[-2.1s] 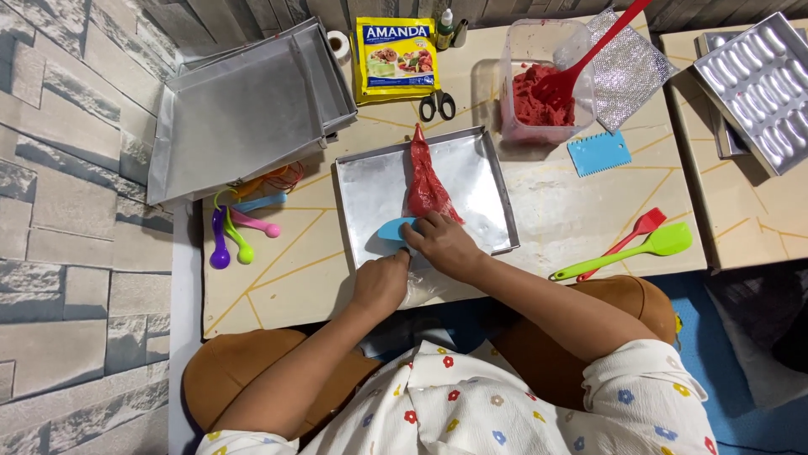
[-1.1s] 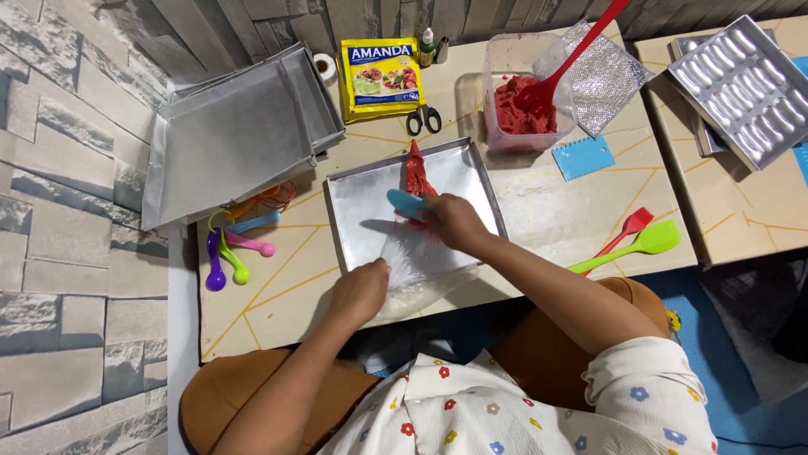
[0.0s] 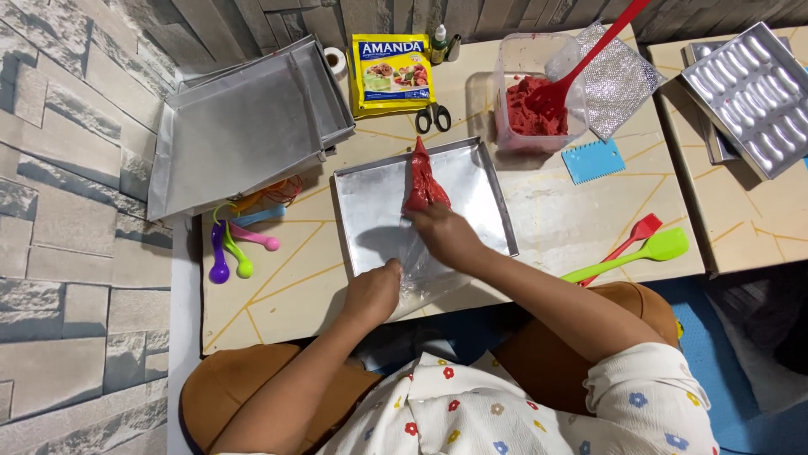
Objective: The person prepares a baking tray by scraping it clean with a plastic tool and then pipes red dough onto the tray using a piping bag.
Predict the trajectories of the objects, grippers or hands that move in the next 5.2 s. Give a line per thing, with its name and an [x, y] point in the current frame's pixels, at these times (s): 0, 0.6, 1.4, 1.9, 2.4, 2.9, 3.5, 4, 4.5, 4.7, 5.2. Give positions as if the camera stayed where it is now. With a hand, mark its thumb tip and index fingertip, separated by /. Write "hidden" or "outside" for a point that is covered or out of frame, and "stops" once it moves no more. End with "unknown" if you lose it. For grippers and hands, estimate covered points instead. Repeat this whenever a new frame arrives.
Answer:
piping bag of red dough: [422, 200] [424, 200] [427, 206] [425, 203] [419, 211] [411, 203] [415, 207] [413, 220] [417, 207] [420, 210] [418, 214]
rounded blue plastic scraper: [415, 217] [391, 229] [405, 240] [404, 231] [416, 205] [417, 214] [407, 230] [419, 212] [416, 219] [418, 224] [415, 230]
left hand: [396, 279]/[393, 277] [397, 283]/[399, 278] [407, 261]/[404, 261] [404, 263]/[404, 266] [391, 257]/[391, 256] [399, 250]/[385, 248] [407, 248]/[395, 250] [399, 270]/[382, 226] [425, 289]/[424, 262] [420, 295]/[423, 267] [419, 285]/[429, 284]
right hand: [418, 224]/[408, 217] [410, 233]/[398, 224] [427, 244]/[417, 237] [426, 237]/[416, 228] [432, 221]/[428, 211] [434, 230]/[429, 218] [431, 236]/[423, 231] [437, 226]/[431, 214] [442, 229]/[432, 220] [445, 235]/[435, 226] [441, 241]/[432, 232]

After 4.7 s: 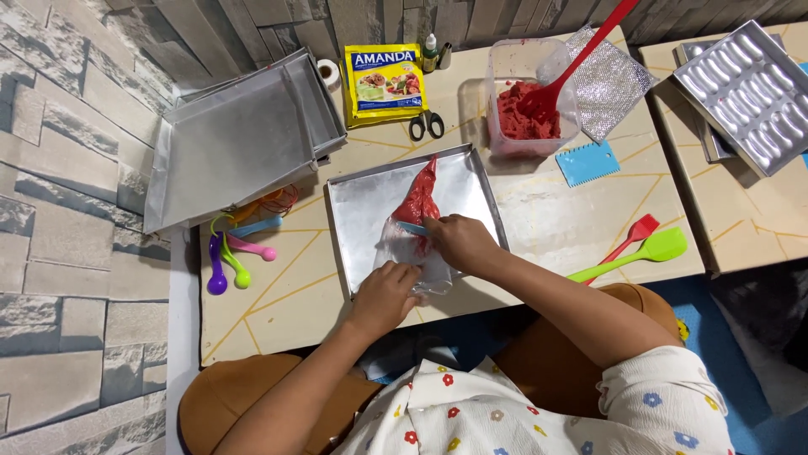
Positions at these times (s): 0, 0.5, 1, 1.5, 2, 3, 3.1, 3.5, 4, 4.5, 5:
piping bag of red dough: [414, 215] [412, 219] [419, 241] [420, 243] [421, 245] [421, 249] [421, 249] [422, 248] [421, 246] [420, 245] [413, 226]
rounded blue plastic scraper: [413, 229] [410, 235] [450, 173] [469, 176] [453, 175] [465, 185] [465, 185] [465, 185] [455, 180] [451, 188] [430, 182]
left hand: [416, 300]/[418, 272] [415, 290]/[425, 289] [419, 302]/[426, 306] [420, 304]/[424, 310] [418, 308]/[416, 317] [418, 311]/[418, 318] [418, 311]/[419, 317] [417, 310]/[421, 317] [420, 310]/[421, 314] [420, 309]/[423, 313] [410, 281]/[423, 280]
right hand: [440, 239]/[430, 231] [436, 246]/[427, 237] [463, 187]/[463, 179] [470, 191]/[481, 152] [444, 194]/[433, 183] [506, 129]/[506, 129] [540, 116]/[540, 117] [556, 112]/[550, 110] [458, 190]/[462, 156] [455, 193]/[458, 161] [440, 180]/[433, 163]

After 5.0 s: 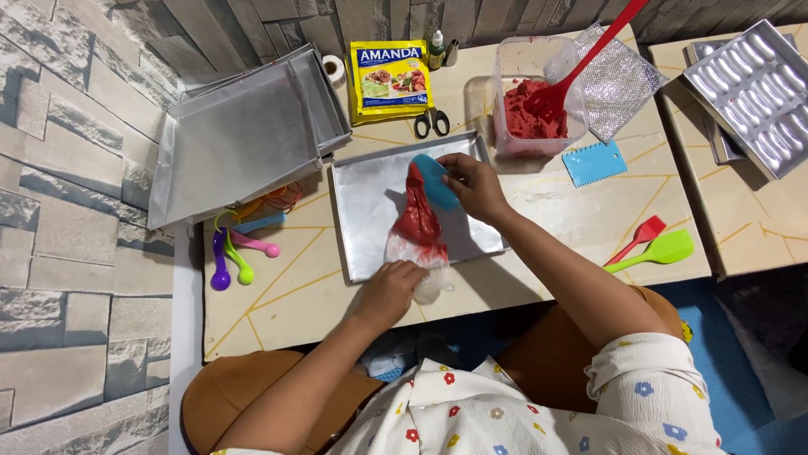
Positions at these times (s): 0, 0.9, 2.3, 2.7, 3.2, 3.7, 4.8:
piping bag of red dough: [417, 225] [406, 216] [407, 202] [406, 204] [407, 201] [413, 203] [405, 203]
rounded blue plastic scraper: [434, 181] [414, 207] [403, 219] [398, 248] [405, 218] [400, 224] [408, 219]
left hand: [413, 280]/[426, 279] [401, 265]/[420, 259] [417, 267]/[421, 269] [414, 274]/[413, 282] [430, 274]/[425, 277] [428, 278]/[427, 282] [420, 270]/[422, 273]
right hand: [445, 179]/[438, 161] [439, 211]/[423, 199] [425, 219]/[416, 215] [417, 245]/[412, 243] [427, 219]/[423, 217] [421, 226]/[414, 221] [430, 222]/[423, 216]

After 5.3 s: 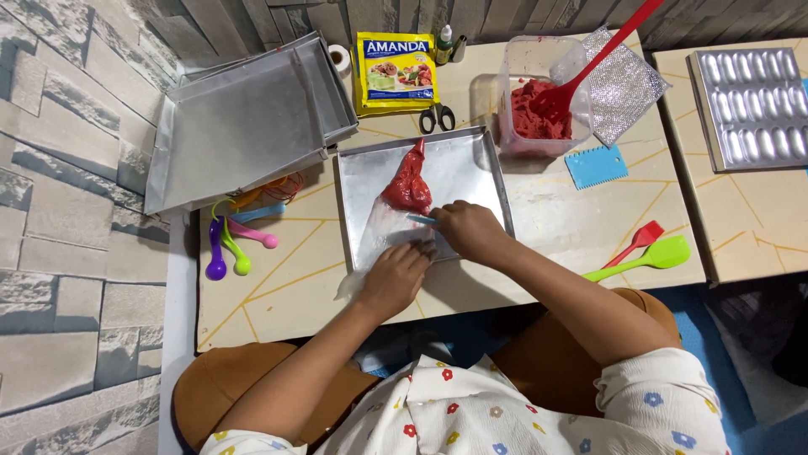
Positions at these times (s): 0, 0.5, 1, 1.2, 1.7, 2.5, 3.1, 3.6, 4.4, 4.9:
piping bag of red dough: [404, 201] [404, 204] [404, 199] [404, 199] [401, 201] [400, 203] [405, 209] [412, 218] [412, 215] [428, 222]
rounded blue plastic scraper: [422, 220] [412, 242] [410, 218] [414, 214] [411, 236] [415, 210] [404, 228] [424, 213] [484, 199] [484, 199]
left hand: [428, 272]/[432, 260] [416, 264]/[421, 265] [424, 268]/[426, 271] [424, 267]/[429, 269] [417, 266]/[420, 269] [409, 272]/[413, 258] [423, 268]/[422, 273] [428, 287]/[431, 283] [399, 249]/[395, 219] [400, 247]/[413, 216]
right hand: [443, 227]/[435, 215] [435, 242]/[426, 236] [430, 222]/[425, 215] [435, 212]/[430, 208] [433, 239]/[430, 237] [430, 218]/[429, 214] [428, 231]/[421, 225] [442, 220]/[433, 209] [429, 224]/[440, 210] [408, 220]/[416, 211]

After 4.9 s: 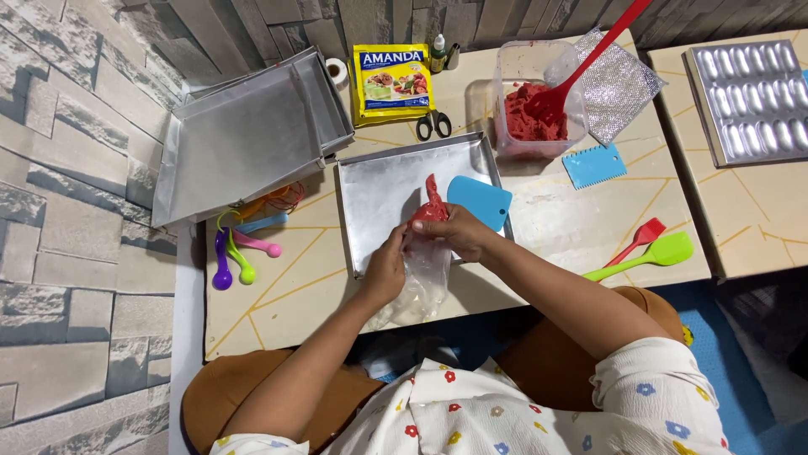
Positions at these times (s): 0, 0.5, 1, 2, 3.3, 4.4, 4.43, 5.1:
piping bag of red dough: [427, 227] [425, 228] [426, 230] [441, 231] [446, 235] [422, 231] stops
left hand: [400, 253]/[412, 222] [427, 277]/[426, 291] [434, 287]/[424, 304] [436, 295]/[428, 315] [440, 292]/[449, 278] [438, 257]/[439, 279] [438, 257]/[438, 279] [438, 260]/[443, 260]
right hand: [406, 226]/[414, 217] [401, 254]/[400, 224] [400, 244]/[415, 246] [410, 226]/[427, 234] [425, 199]/[429, 221] [400, 251]/[420, 253] [401, 249]/[420, 252] [412, 219]/[410, 245]

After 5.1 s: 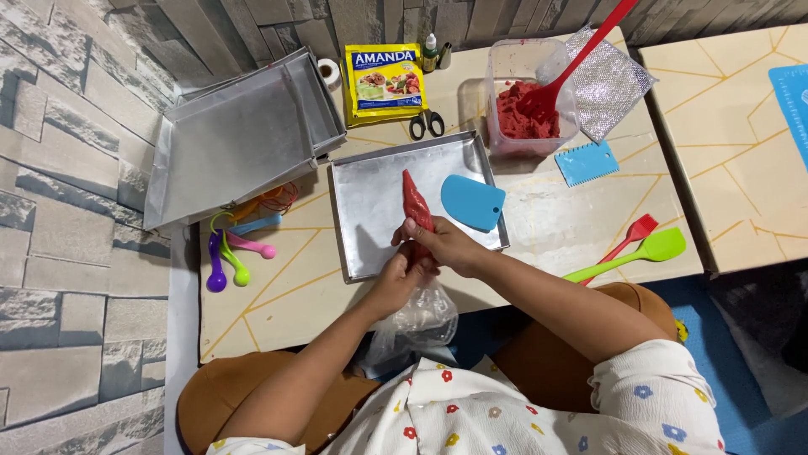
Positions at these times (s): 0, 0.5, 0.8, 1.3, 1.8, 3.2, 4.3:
piping bag of red dough: [418, 225] [405, 228] [404, 231] [394, 236] [404, 230] [412, 242] [412, 244]
left hand: [433, 259]/[437, 259] [407, 244]/[415, 247] [408, 247]/[412, 257] [405, 239]/[407, 232] [400, 240]/[413, 218] [413, 254]/[421, 258] [401, 238]/[426, 266]
right hand: [406, 218]/[404, 244] [394, 246]/[390, 247] [397, 245]/[395, 246] [401, 237]/[400, 214] [415, 234]/[408, 245] [409, 251]/[401, 241] [413, 240]/[411, 245]

